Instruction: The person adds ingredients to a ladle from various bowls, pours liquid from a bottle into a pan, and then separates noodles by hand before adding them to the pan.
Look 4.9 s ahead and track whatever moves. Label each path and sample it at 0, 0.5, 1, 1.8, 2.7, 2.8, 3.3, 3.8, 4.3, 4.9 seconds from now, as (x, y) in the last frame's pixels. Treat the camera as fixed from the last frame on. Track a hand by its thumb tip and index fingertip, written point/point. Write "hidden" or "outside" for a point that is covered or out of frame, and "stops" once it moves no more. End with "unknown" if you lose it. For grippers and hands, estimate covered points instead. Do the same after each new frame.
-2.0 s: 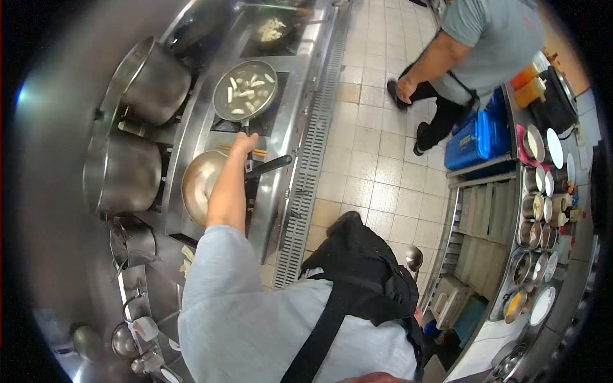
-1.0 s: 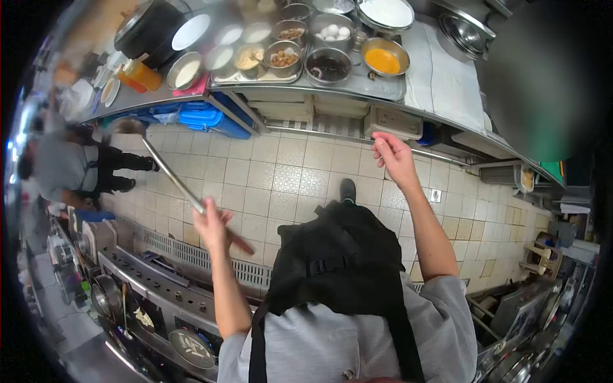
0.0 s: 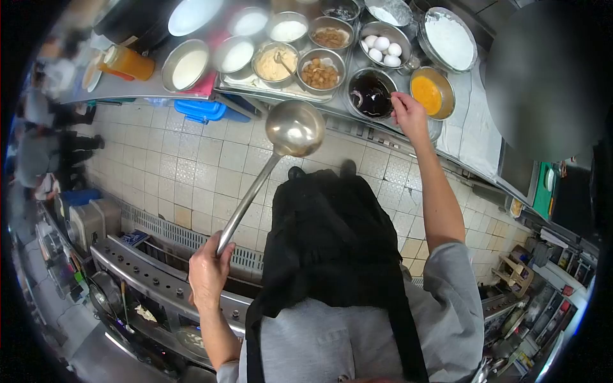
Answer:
long steel ladle with wooden handle: (257, 185) (279, 169) (283, 161) (282, 164) (282, 165) (282, 165) (283, 164) (275, 169) (242, 185) (197, 161)
small metal sauce spoon: (385, 99) (387, 102) (374, 108) (338, 121) (386, 109) (383, 109) (380, 112) (340, 122) (371, 102) (373, 99)
left hand: (232, 243)/(221, 232) (246, 227)/(242, 206) (250, 214)/(246, 192) (250, 215)/(245, 194) (248, 215)/(243, 194) (248, 215)/(244, 194) (250, 214)/(244, 193) (244, 218)/(238, 198) (217, 238)/(211, 221) (185, 234)/(173, 219)
right hand: (393, 97)/(391, 94) (403, 103)/(397, 99) (392, 108)/(386, 106) (357, 124)/(351, 120) (398, 110)/(393, 107) (393, 108)/(388, 106) (396, 112)/(390, 109) (358, 125)/(352, 121) (373, 110)/(375, 97) (278, 76)/(270, 65)

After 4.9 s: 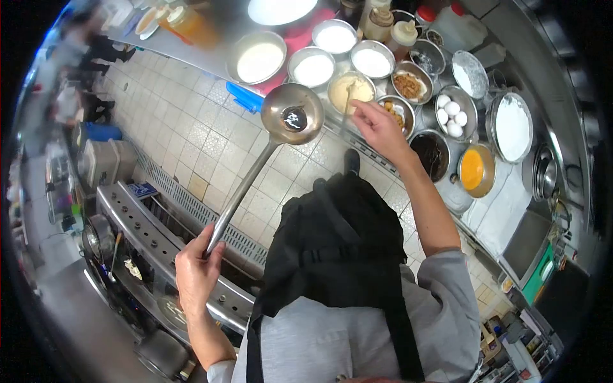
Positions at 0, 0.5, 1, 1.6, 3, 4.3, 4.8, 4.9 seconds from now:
long steel ladle with wooden handle: (251, 175) (244, 143) (233, 128) (231, 115) (229, 111) (200, 121) (202, 124) (205, 122)
metal seasoning spoon: (347, 103) (348, 102) (360, 91) (369, 95) (363, 105) (326, 73) (331, 67) (316, 64)
left hand: (221, 244)/(212, 225) (217, 207)/(208, 189) (203, 182)/(198, 162) (194, 168)/(191, 148) (190, 161)/(188, 140) (171, 175)/(166, 158) stops
right hand: (357, 117)/(352, 102) (348, 121)/(339, 111) (358, 97)/(355, 92) (375, 92)/(372, 89) (374, 98)/(368, 97) (327, 66)/(324, 66) (347, 55)/(341, 55) (337, 52)/(330, 51)

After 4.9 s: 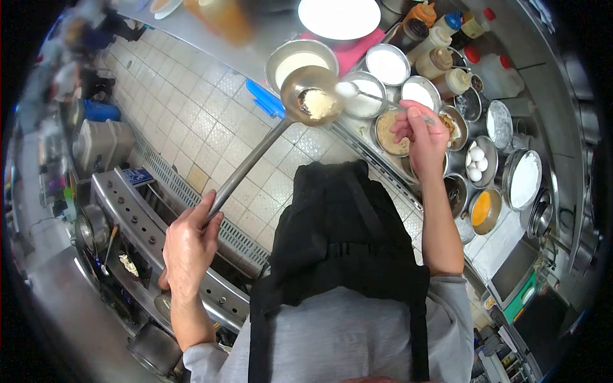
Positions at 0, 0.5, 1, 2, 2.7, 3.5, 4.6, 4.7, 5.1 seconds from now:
long steel ladle with wooden handle: (257, 154) (249, 153) (268, 145) (303, 130) (303, 129) (311, 127) (228, 172) (223, 175) (211, 185)
metal seasoning spoon: (372, 97) (368, 105) (389, 101) (438, 109) (426, 113) (428, 106) (414, 111) stops
left hand: (217, 215)/(210, 191) (213, 217)/(205, 193) (229, 201)/(223, 175) (272, 182)/(268, 153) (278, 177)/(275, 150) (289, 180)/(284, 151) (206, 240)/(195, 221) (202, 242)/(191, 224) (193, 244)/(183, 230)
right hand: (414, 107)/(403, 100) (384, 105)/(378, 102) (422, 111)/(410, 104) (463, 125)/(458, 117) (444, 119)/(438, 114) (447, 112)/(441, 107) (410, 41)/(429, 22) (407, 37)/(426, 18) (392, 26)/(413, 14)

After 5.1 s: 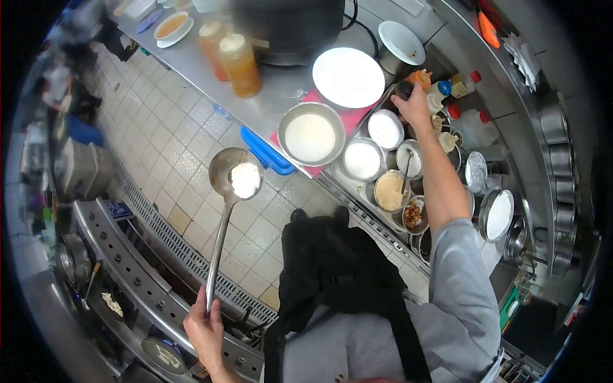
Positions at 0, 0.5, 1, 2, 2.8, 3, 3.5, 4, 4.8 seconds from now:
long steel ladle with wooden handle: (219, 239) (244, 275) (267, 367) outside (172, 371) (170, 371) (166, 372) (166, 372) (178, 369)
dark sauce squeeze bottle: (401, 93) (437, 104) (361, 231) (199, 331) (132, 298) (132, 300) (137, 311) (140, 312) (145, 321)
left hand: (213, 301)/(201, 287) (257, 330)/(244, 325) (299, 371)/(294, 370) (196, 381)/(194, 382) (177, 366)/(178, 363) (177, 363)/(180, 358) (196, 376)/(201, 380) (196, 373)/(202, 378) (188, 371)/(189, 364)
right hand: (393, 93)/(411, 81) (454, 105)/(465, 86) (383, 256)/(345, 223) (194, 363)/(181, 337) (129, 324)/(124, 310) (128, 325)/(122, 310) (134, 336)/(128, 319) (138, 337)/(132, 321) (144, 344)/(138, 330)

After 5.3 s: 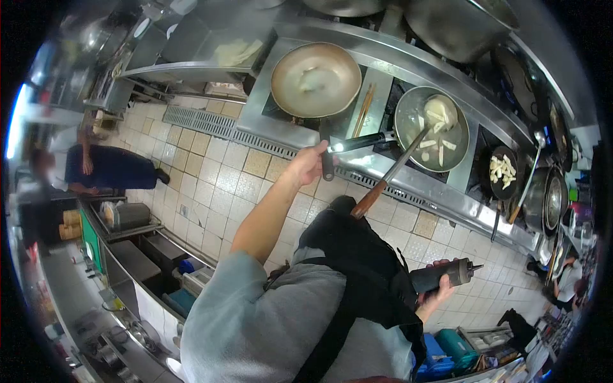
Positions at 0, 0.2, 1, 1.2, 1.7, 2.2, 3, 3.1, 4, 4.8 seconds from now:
long steel ladle with wooden handle: (402, 159) (402, 159) (412, 154) (406, 151) (410, 166) (398, 168) (393, 164) (393, 167) (403, 166) (406, 163)
dark sauce squeeze bottle: (442, 276) (441, 273) (444, 279) (442, 286) (441, 288) (440, 288) (441, 288) (442, 286) (439, 281) (436, 286)
left hand: (324, 139)/(334, 146) (305, 139)/(308, 150) (389, 181)/(390, 188) (380, 183)/(376, 175) (391, 192)/(389, 197) (380, 198)/(380, 198) (372, 192)/(371, 175) (376, 196)/(374, 187) (389, 194)/(388, 190) (392, 192)/(390, 188)
right hand: (445, 274)/(456, 256) (445, 270)/(456, 252) (447, 278)/(457, 265) (444, 283)/(453, 272) (444, 289)/(454, 278) (442, 284)/(452, 273) (442, 283)/(452, 271) (443, 280)/(451, 269) (440, 277)/(449, 266) (438, 282)/(446, 272)

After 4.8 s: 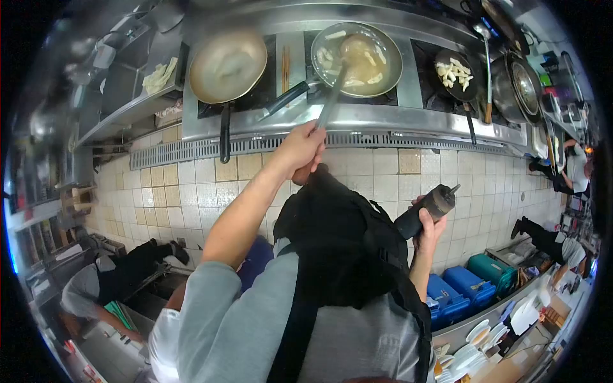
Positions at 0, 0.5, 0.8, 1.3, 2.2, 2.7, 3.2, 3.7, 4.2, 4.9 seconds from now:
long steel ladle with wooden handle: (331, 99) (329, 100) (321, 93) (331, 102) (330, 103) (326, 96) (232, 106) (213, 110) stops
dark sauce squeeze bottle: (424, 213) (425, 214) (424, 210) (422, 208) (418, 205) (423, 187) (412, 146) (390, 97) (413, 102) (416, 109)
left hand: (324, 131)/(325, 129) (319, 131)/(323, 129) (304, 143)/(297, 117) (313, 143)/(316, 141) (312, 121)/(323, 126) (292, 145)/(295, 115) (206, 166)/(212, 153) (199, 151)/(198, 139) (158, 181)/(175, 177) (228, 214)/(227, 215)
right hand: (423, 208)/(430, 194) (420, 208)/(430, 196) (418, 206)/(427, 194) (413, 205)/(425, 195) (406, 203)/(422, 188) (410, 185)/(426, 170) (399, 144)/(414, 129) (376, 93)/(394, 78) (405, 100)/(415, 90) (403, 107)/(415, 97)

